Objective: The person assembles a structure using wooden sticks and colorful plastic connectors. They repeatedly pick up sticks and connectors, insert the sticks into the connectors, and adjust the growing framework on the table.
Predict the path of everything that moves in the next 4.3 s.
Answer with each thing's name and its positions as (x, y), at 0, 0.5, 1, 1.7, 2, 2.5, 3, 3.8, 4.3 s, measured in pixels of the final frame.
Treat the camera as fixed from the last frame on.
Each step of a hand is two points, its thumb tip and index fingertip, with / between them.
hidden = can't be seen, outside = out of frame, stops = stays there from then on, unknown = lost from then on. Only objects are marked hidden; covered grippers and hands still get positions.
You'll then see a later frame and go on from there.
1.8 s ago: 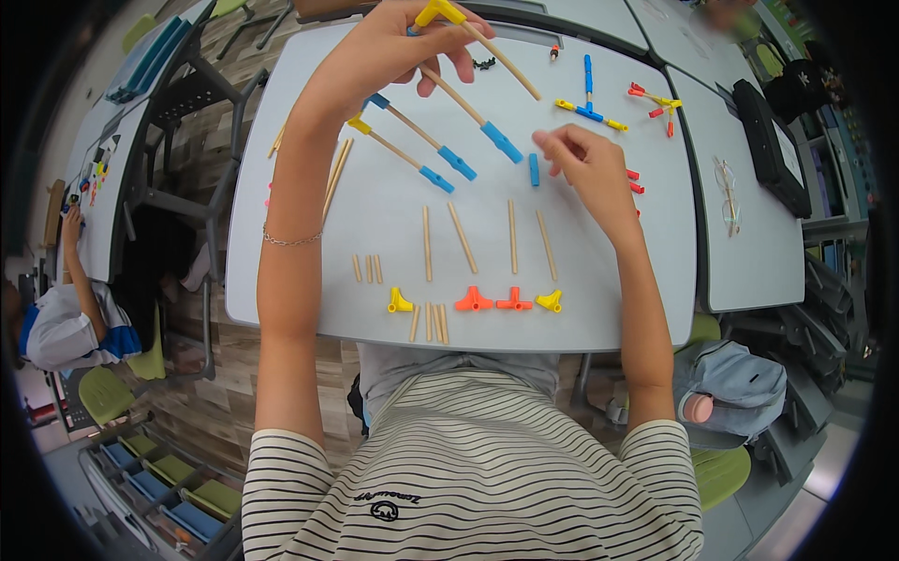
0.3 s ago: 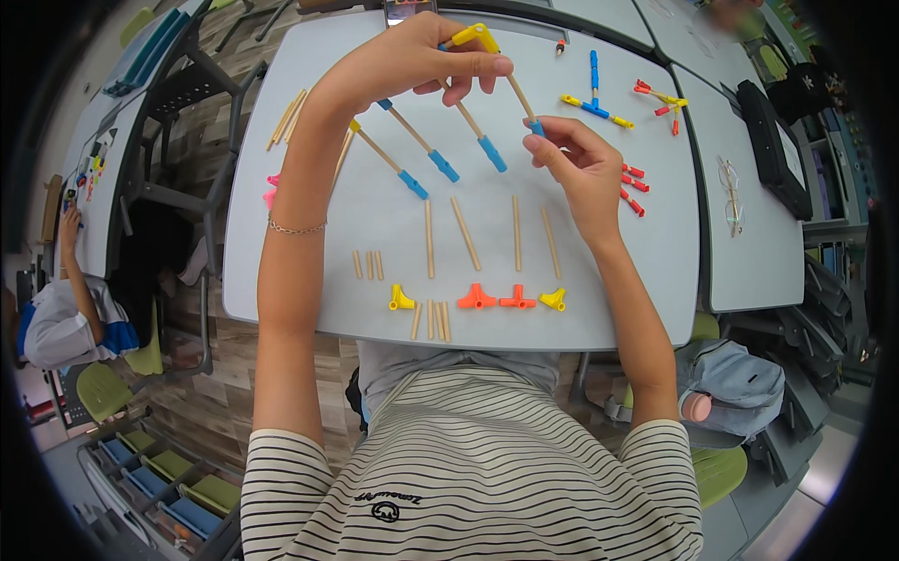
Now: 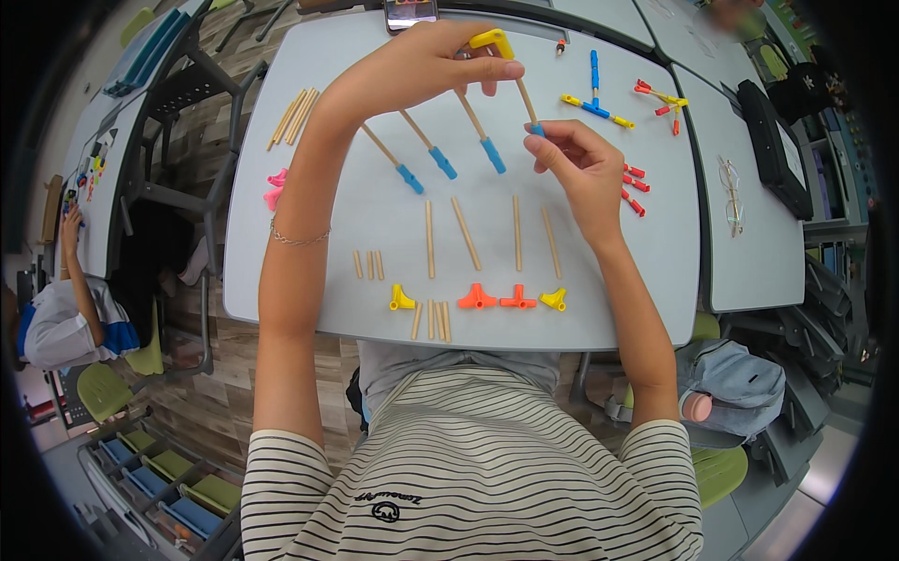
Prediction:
wooden stick frame with blue and yellow connectors: (449, 101) (453, 110) (448, 122) (482, 105) (478, 108) (477, 110) (476, 111) (474, 99) (476, 102)
blue straight connector: (538, 132) (533, 146) (521, 181) (547, 158) (544, 161) (540, 159) (540, 155) hidden hidden
medium wooden stick: (431, 240) (431, 240) (431, 240) (431, 240) (431, 240) (431, 240) (431, 240) (419, 204) (415, 190)
left hand: (524, 77)/(497, 78) (536, 67)/(512, 88) (533, 84)/(501, 93) (438, 142)/(409, 135) (436, 157)/(407, 135) (436, 148)/(433, 106) (427, 141)/(426, 112) (426, 231)/(406, 234) (410, 205)/(396, 209)
right hand: (527, 142)/(529, 134) (520, 151)/(526, 151) (509, 157)/(512, 152) (537, 132)/(538, 142) (532, 143)/(547, 146) (510, 152)/(515, 107) (514, 153)/(511, 119) (426, 154)/(416, 155) (427, 157)/(420, 156)

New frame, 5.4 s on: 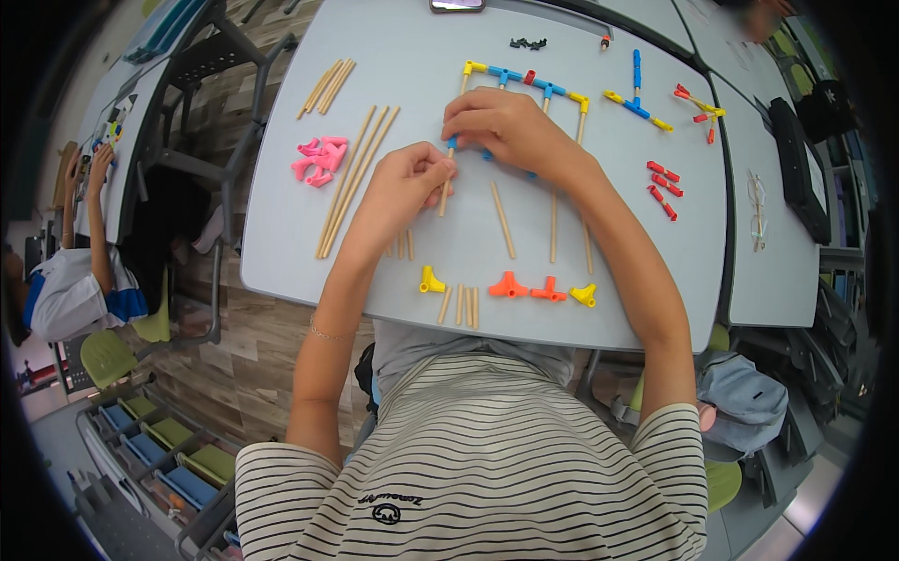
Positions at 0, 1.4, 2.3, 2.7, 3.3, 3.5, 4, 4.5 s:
blue straight connector: hidden (580, 157) (583, 138) (580, 135) (582, 136) (586, 129) (585, 139) (578, 147)
medium wooden stick: (445, 189) (458, 201) (470, 198) (466, 194) (465, 196) (469, 196) (468, 200) (460, 197)
medium wooden stick: (503, 220) (501, 206) (510, 197) (508, 186) (507, 183) (513, 179) (509, 186) (496, 189)
left hand: (453, 162)/(452, 175) (482, 144)/(497, 142) (473, 142)/(502, 135) (475, 143)/(499, 135) (477, 147)/(504, 133) (479, 144)/(506, 130) (476, 147)/(506, 136) (483, 141)/(508, 132)
right hand: (462, 139)/(453, 133) (502, 192)/(520, 202) (509, 184)/(518, 190) (501, 171)/(508, 182) (501, 170)/(502, 187) (509, 160)/(504, 178) (543, 184)/(569, 207) (559, 204)/(568, 215)

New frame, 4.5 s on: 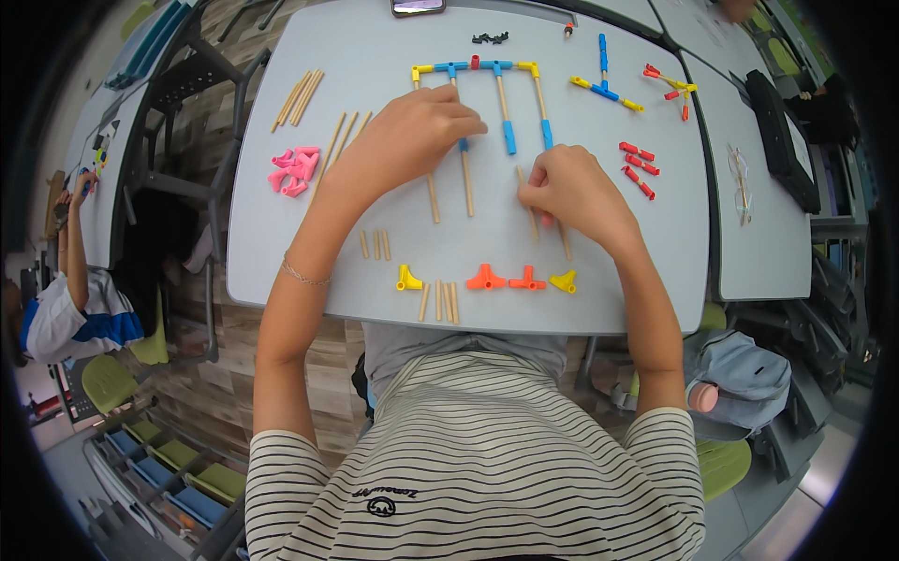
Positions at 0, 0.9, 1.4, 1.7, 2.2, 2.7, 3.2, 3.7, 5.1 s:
wooden stick frame with blue and yellow connectors: (479, 95) (463, 87) (478, 87) (478, 86) (479, 93) (478, 79) (470, 87) (466, 89) (466, 80)
blue straight connector: (546, 135) (544, 115) (553, 120) (553, 118) (549, 139) (549, 139) (546, 146) (549, 138) hidden
medium wooden stick: (433, 195) (444, 199) (435, 191) (436, 191) (436, 200) (436, 200) (433, 206) (441, 212) (437, 206)
medium wooden stick: (528, 205) (530, 179) (522, 178) (524, 176) (520, 190) (520, 190) (514, 192) (526, 189) (525, 182)
medium wooden stick: (565, 240) (565, 240) (565, 240) (565, 240) (565, 225) (565, 188) (565, 188) (565, 180) (566, 174)
left hand: (451, 138)/(474, 127) (498, 134)/(511, 130) (489, 137)/(518, 134) (491, 138)/(517, 135) (501, 145)/(520, 140) (514, 127)/(528, 121) (524, 134)/(546, 136) (527, 130)/(546, 128) (530, 131)/(555, 123)
right hand: (532, 193)/(543, 204) (525, 165)/(528, 171) (510, 155)/(516, 168) (515, 150)/(517, 165) (562, 215)/(585, 221) (569, 178)/(574, 186) (564, 183)/(569, 189) (565, 169)/(566, 179) (559, 142)/(555, 152)

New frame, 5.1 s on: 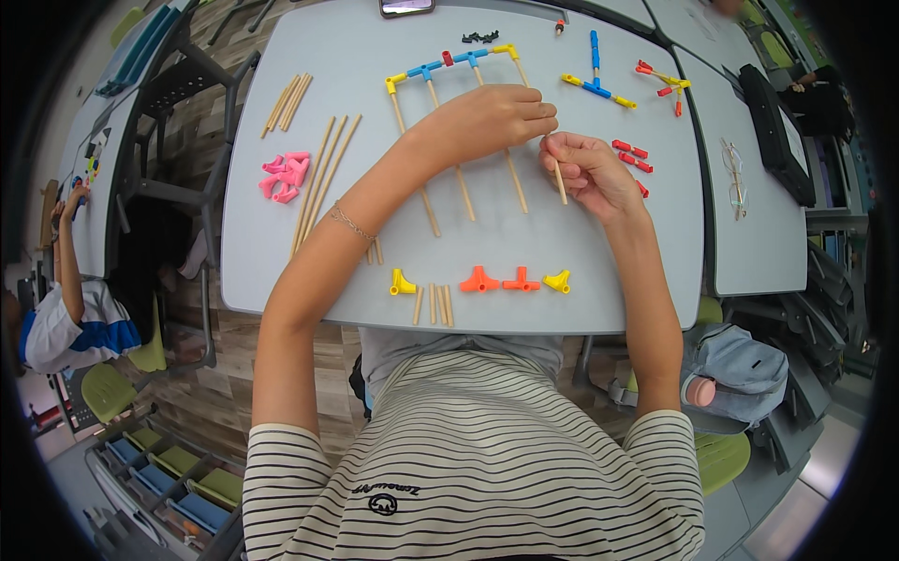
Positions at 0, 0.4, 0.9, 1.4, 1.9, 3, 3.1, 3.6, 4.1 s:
wooden stick frame with blue and yellow connectors: (455, 81) (456, 79) (461, 79) (488, 126) stops
medium wooden stick: (428, 209) (434, 208) (434, 210) (439, 191) stops
long wooden stick: (327, 177) (327, 177) (327, 177) (327, 177) (327, 177) (342, 168) (359, 163) (546, 138) (606, 131)
left hand: (521, 130)/(546, 122) (522, 130)/(547, 123) (524, 130)/(551, 122) (373, 99)/(365, 91) (353, 142)/(333, 148) (338, 179)/(326, 182) (355, 176)/(342, 178) (509, 145)/(484, 132) (436, 137)/(408, 144)
right hand: (550, 141)/(547, 151) (538, 154)/(548, 172) (549, 141)/(552, 166) (545, 152)/(556, 175) (550, 151)/(571, 175) (548, 154)/(574, 172) (551, 150)/(577, 169) (624, 101)/(599, 111) (664, 97)/(644, 110)

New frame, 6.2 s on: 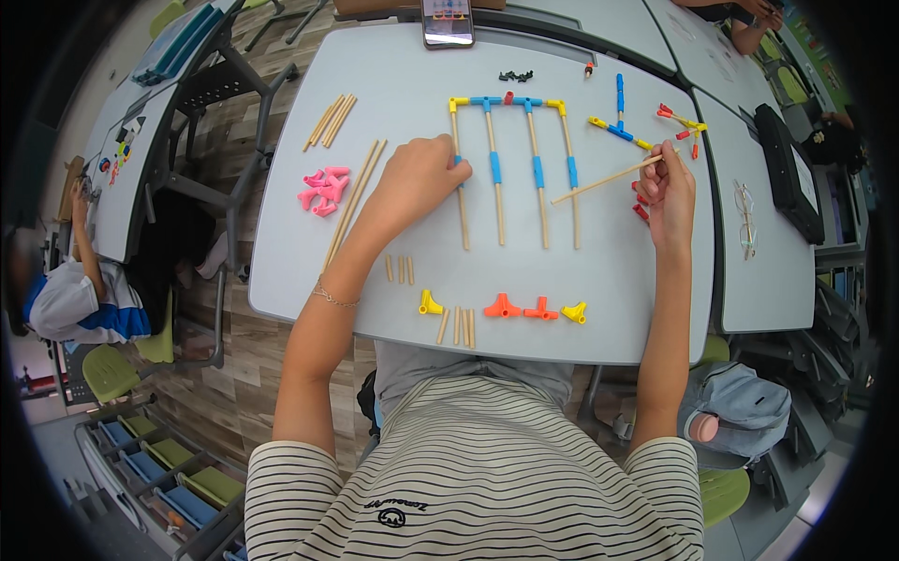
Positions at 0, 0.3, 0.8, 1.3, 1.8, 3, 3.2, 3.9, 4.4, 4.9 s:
wooden stick frame with blue and yellow connectors: (515, 163) (514, 157) (514, 157) (513, 157) (510, 158) (526, 150) stops
long wooden stick: (617, 175) (613, 164) (633, 166) (634, 164) (630, 167) (646, 125) (669, 165) (610, 183) (624, 187) (621, 197)
blue T-shaped assembly with yellow ends: (620, 116) (620, 116) (620, 116) (620, 116) (620, 116) (620, 116) (621, 116) (507, 143) (498, 157) (496, 151)
left hand: (462, 167)/(441, 169) (458, 159)/(439, 162) (458, 159)/(438, 163) (458, 159)/(437, 163) (457, 158)/(436, 165) (455, 157)/(432, 164) (455, 158)/(432, 164) (509, 135)/(506, 150) (523, 170)/(515, 168) (518, 155)/(513, 158)
right hand: (670, 141)/(654, 155) (670, 138)/(656, 149) (689, 145)/(678, 157) (689, 148)/(677, 158) (684, 147)/(674, 158) (638, 137)/(638, 132) (638, 140)/(638, 134) (552, 179)/(560, 174) (567, 171)/(587, 173) (564, 177)/(586, 179)

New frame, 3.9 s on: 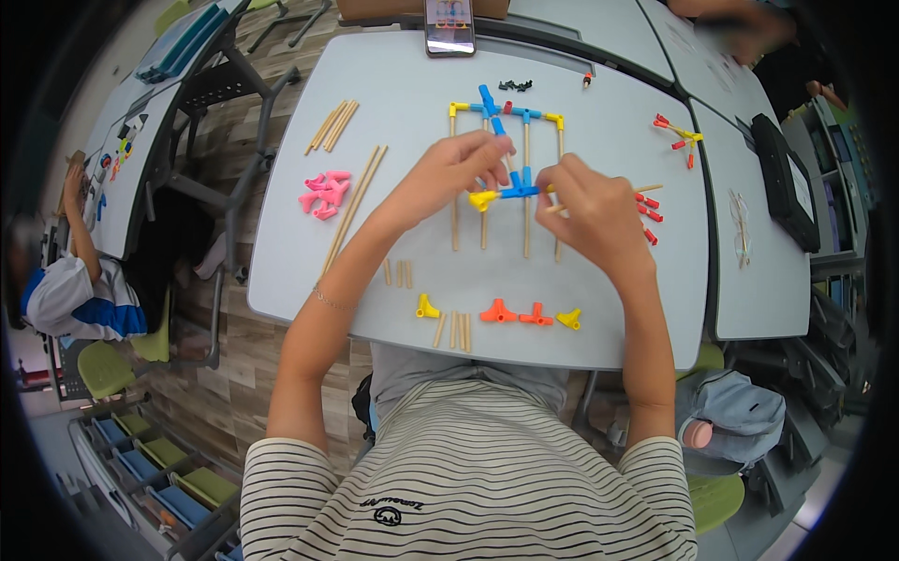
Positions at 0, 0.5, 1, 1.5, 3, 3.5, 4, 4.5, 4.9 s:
wooden stick frame with blue and yellow connectors: (525, 151) (525, 151) (525, 160) (524, 161) (516, 171) (524, 158) (524, 161) (522, 168) (526, 168)
blue straight connector: (562, 185) (562, 185) (564, 180) (564, 177) (571, 168) hidden hidden hidden (571, 169)
medium wooden stick: (485, 229) (485, 229) (485, 229) (488, 230) (499, 210) (505, 191) (497, 192) (495, 206) (502, 215)
medium wooden stick: (527, 227) (527, 227) (529, 228) (532, 227) (544, 219) (558, 197) (544, 207) (537, 219) (543, 222)
medium wooden stick: (558, 247) (558, 247) (561, 232) (564, 231) hidden (595, 228) (577, 239) (568, 247) hidden
long wooden stick: (607, 196) (621, 201) (617, 210) (616, 211) (566, 189) (579, 163) (567, 174) (560, 190) (592, 217)
blue T-shaped assembly with yellow ends: (507, 157) (497, 170) (496, 164) (497, 166) (435, 152) (483, 195) (501, 174) (511, 181) (511, 181)
left hand: (508, 149)/(505, 163) (522, 183)/(514, 181) (517, 169)/(512, 171) (515, 168)/(513, 177) (455, 145)/(437, 141) (499, 190)/(482, 199) (502, 179)/(492, 171) (484, 137)/(483, 132) (504, 151)/(490, 143)
right hand: (550, 192)/(558, 187) (565, 185)/(584, 186) (562, 191)/(583, 193) (565, 186)/(582, 192) (546, 205)/(558, 213) (553, 183)/(569, 195) (544, 193)/(559, 203) (538, 203)/(555, 214) (542, 206)/(557, 212)

